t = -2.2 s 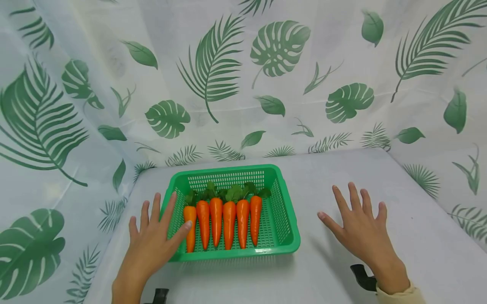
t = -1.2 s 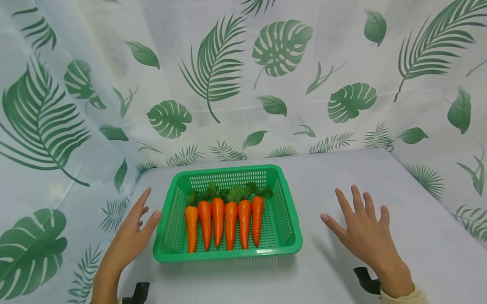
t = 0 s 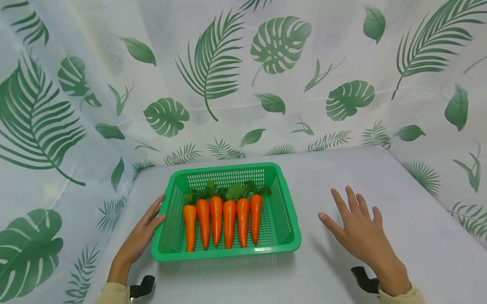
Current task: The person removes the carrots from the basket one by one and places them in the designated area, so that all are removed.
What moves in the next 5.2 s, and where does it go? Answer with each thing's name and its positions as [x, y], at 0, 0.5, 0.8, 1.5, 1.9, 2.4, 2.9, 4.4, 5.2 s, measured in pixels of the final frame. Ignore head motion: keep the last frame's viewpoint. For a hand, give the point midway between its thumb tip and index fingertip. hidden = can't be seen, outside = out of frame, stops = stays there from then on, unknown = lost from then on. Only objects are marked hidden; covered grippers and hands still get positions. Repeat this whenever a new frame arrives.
right hand: [334, 202] [335, 202] [334, 200] [322, 187] [303, 181] [287, 178] [275, 181] [259, 192] [259, 194]

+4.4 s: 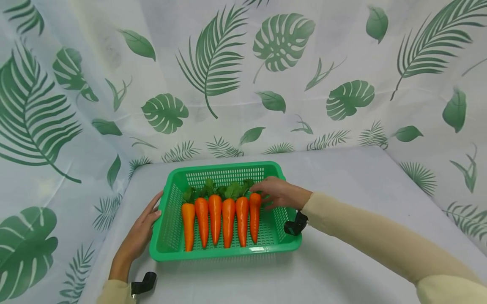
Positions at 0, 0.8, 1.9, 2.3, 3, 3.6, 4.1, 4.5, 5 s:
orange carrot with green leaves: [255, 215] [255, 214] [255, 215] [255, 213] [258, 207] [266, 204] [276, 205] [287, 205] [301, 202]
right hand: [260, 191] [259, 192] [259, 194] [259, 193] [262, 186] [269, 184] [277, 184] [288, 182] [303, 179]

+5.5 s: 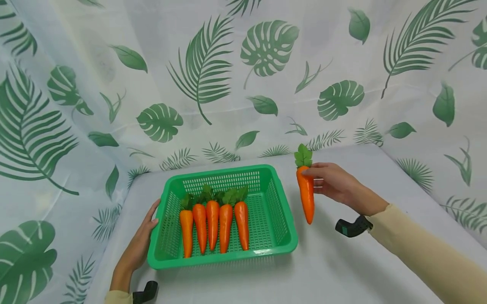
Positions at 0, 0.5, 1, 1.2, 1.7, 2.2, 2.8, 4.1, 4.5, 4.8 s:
orange carrot with green leaves: [307, 193] [309, 195] [308, 202] [307, 206] [303, 212] stops
right hand: [309, 172] [309, 174] [309, 183] [308, 188] [306, 196] [306, 197] [306, 195] [297, 164] [282, 163] [274, 164]

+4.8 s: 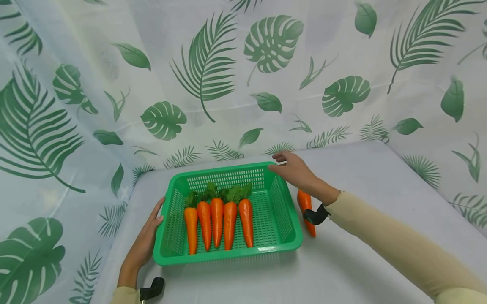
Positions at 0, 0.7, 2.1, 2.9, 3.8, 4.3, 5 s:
right hand: [278, 162] [259, 171] [251, 194] [247, 198] [246, 198] [244, 195] [245, 189]

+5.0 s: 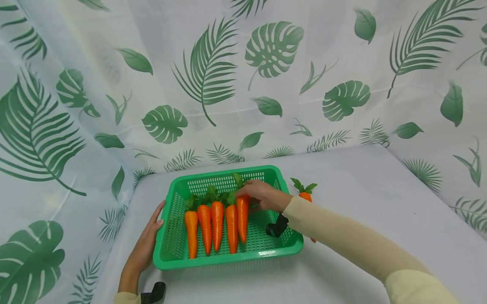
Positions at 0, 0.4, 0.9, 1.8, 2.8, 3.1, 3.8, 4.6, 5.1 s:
orange carrot with green leaves: [243, 216] [248, 210] [255, 206] [271, 206] [296, 203] [304, 202] [321, 206] [328, 208] [326, 211]
right hand: [245, 193] [249, 186] [256, 185] [270, 183] [294, 179] [302, 181] [318, 183] [328, 187] [327, 189]

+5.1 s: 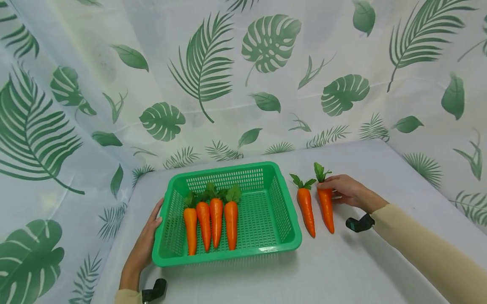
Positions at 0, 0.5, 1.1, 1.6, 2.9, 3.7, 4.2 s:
right hand: [327, 185] [326, 185] [324, 187] [327, 187] [338, 172] [327, 153] [305, 151]

